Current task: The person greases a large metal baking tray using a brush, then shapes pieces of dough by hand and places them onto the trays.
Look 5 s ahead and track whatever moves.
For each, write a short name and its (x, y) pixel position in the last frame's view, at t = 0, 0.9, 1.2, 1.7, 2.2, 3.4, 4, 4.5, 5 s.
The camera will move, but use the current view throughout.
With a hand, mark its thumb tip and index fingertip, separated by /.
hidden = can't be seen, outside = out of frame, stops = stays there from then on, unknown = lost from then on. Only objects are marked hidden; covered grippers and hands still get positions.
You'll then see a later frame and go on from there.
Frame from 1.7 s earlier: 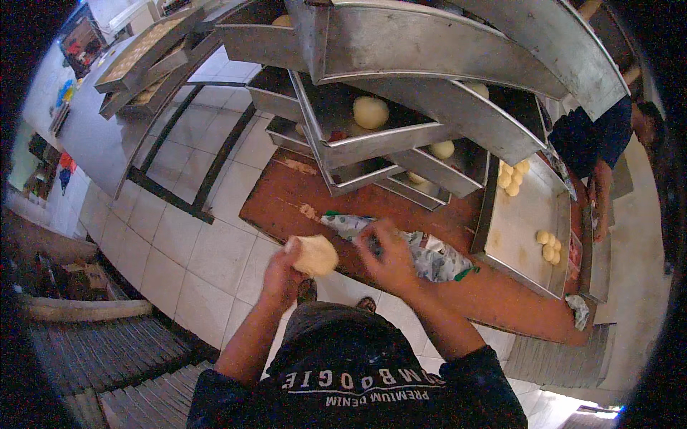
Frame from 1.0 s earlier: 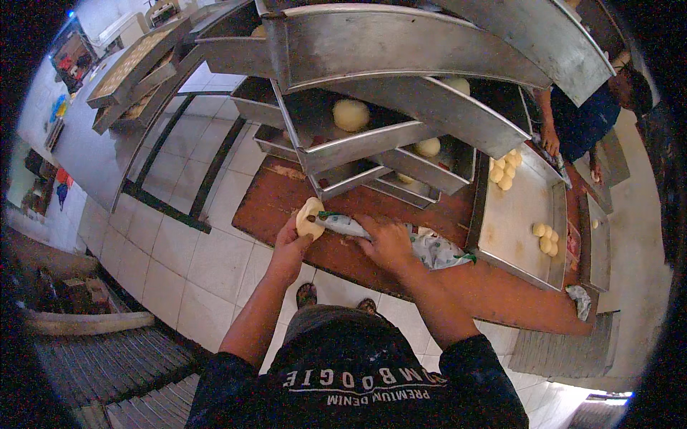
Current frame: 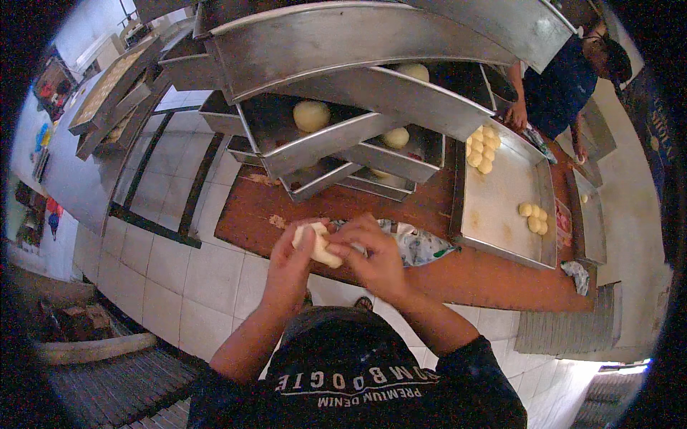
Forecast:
pale dough ball: (319, 245) (347, 260) (345, 269) (316, 275) (316, 240) outside outside outside hidden
pale dough ball: (525, 210) (525, 210) (525, 210) (525, 210) (525, 210) (525, 210) (525, 210) (525, 210) (508, 184)
left hand: (312, 237)/(317, 222) (343, 244)/(354, 249) (339, 244)/(351, 250) (285, 199)/(346, 200) (342, 241)/(327, 232) (278, 219)/(263, 204) (276, 220)/(259, 203) (245, 215)/(233, 206) (272, 245)/(269, 236)
right hand: (329, 266)/(325, 234) (353, 252)/(349, 239) (353, 256)/(349, 242) (333, 283)/(335, 277) (358, 246)/(351, 221) outside outside (557, 163)/(558, 159) (511, 195)/(512, 187)

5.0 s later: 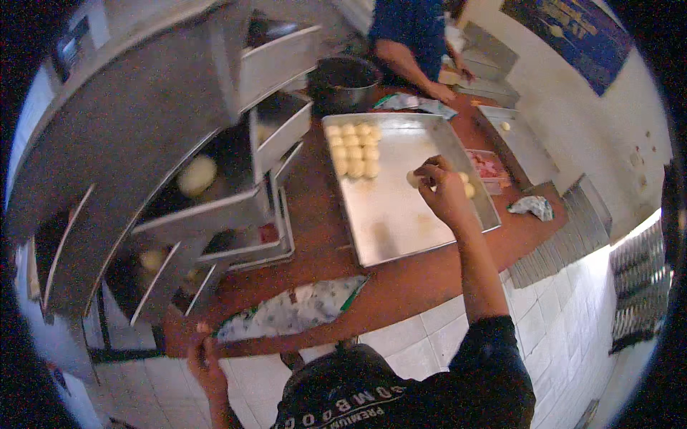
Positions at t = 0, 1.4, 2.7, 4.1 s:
patterned plastic piping bag: (292, 308) (306, 304) stops
pale dough ball: (415, 178) (228, 333) (236, 345) (250, 362)
left hand: (209, 340)/(205, 333) (223, 332)/(227, 318) (253, 357)/(223, 326) (239, 338)/(253, 334)
right hand: (424, 187)/(421, 179) (263, 326)/(255, 297) (253, 349)/(233, 327) (255, 362)/(252, 352)

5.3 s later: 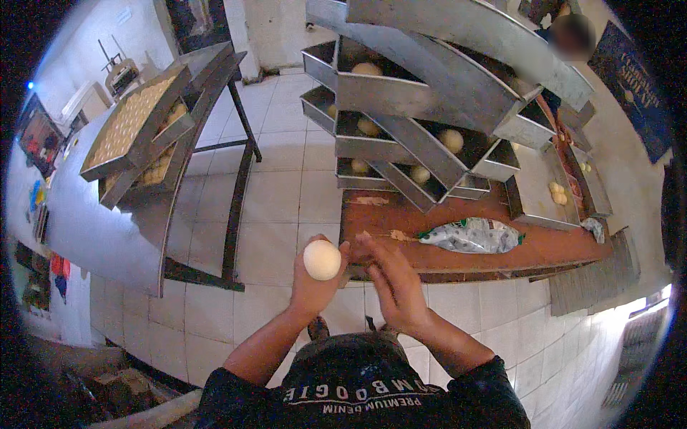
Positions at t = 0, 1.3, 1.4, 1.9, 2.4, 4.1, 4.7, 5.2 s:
pale dough ball: (321, 260) outside outside outside (372, 2) stops
left hand: (353, 260)/(336, 253) outside outside (377, 0)/(383, 1) (390, 0)/(384, 2) outside outside outside/(365, 11)
right hand: (363, 279)/(354, 251) outside outside outside (503, 24)/(503, 26) (502, 21)/(503, 28) (500, 27)/(500, 37) (507, 24)/(507, 36)

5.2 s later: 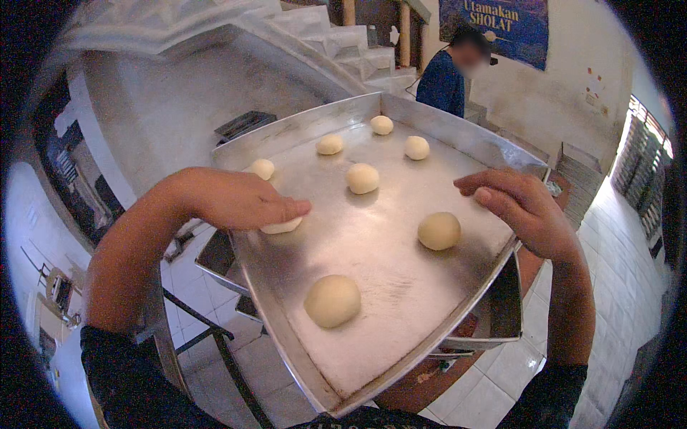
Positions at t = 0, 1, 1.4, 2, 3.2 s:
left hand: (303, 214)/(277, 223) (370, 126)/(380, 119) (387, 127)/(381, 134) (394, 104)/(391, 86) (141, 231)/(161, 192)
right hand: (485, 192)/(475, 188) (440, 319)/(472, 302) (446, 318)/(476, 299) (442, 306)/(466, 293) (475, 176)/(485, 182)

